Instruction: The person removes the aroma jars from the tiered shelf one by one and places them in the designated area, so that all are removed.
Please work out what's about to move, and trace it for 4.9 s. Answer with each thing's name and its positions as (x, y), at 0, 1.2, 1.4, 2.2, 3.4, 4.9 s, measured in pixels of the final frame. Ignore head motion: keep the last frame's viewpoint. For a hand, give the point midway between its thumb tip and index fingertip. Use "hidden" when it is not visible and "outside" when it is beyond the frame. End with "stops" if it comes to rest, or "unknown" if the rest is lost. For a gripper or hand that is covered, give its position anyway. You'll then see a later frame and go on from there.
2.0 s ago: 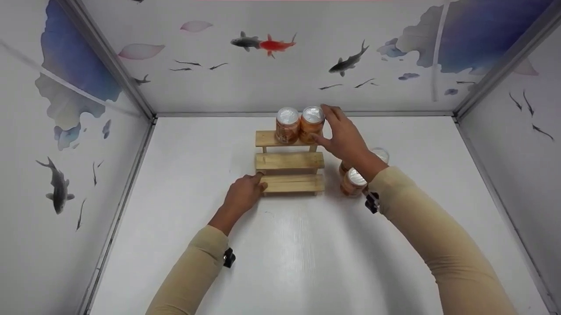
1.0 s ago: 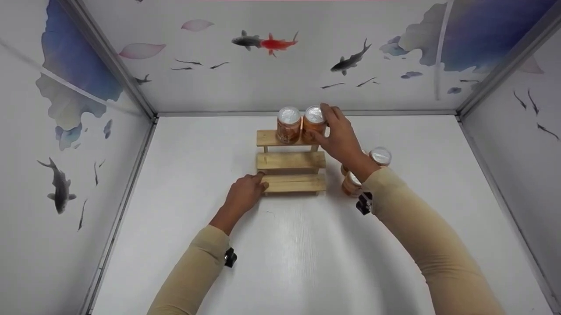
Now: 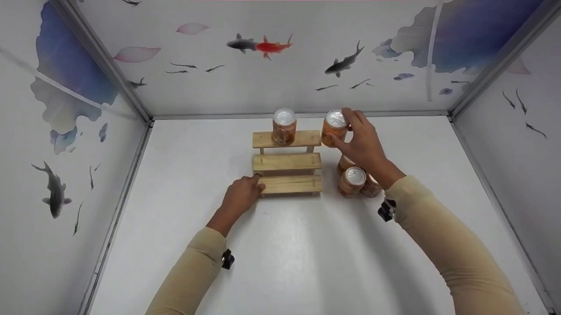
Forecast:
orange aroma jar with silver lid: (334, 128) (371, 137) (376, 139) (394, 139) (400, 148) (395, 160)
right hand: (338, 124) (376, 133) (382, 134) (398, 136) (404, 145) (398, 157)

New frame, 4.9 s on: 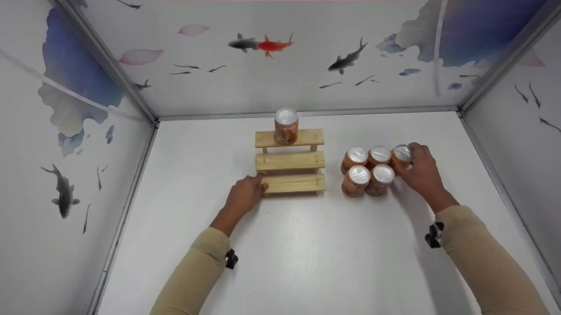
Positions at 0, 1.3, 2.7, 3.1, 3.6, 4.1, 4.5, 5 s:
brownish-orange aroma jar with silver lid: (286, 127) (286, 127) (286, 127) (286, 127) (287, 126) (287, 125) (289, 126) (304, 127)
right hand: (404, 155) (386, 140) (321, 131) (307, 126) (293, 124) (291, 123) (292, 123) (305, 124)

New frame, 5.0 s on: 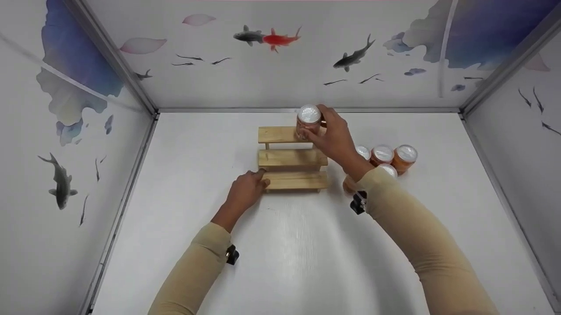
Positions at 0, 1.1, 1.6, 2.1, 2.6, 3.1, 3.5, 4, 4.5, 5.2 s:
brownish-orange aroma jar with silver lid: (308, 123) (346, 131) (361, 137) (377, 141) (393, 147) (405, 152) (412, 157) (415, 161) (414, 165) (409, 175)
right hand: (310, 121) (348, 129) (364, 133) (381, 137) (397, 143) (408, 149) (415, 155) (419, 159) (418, 162) (412, 173)

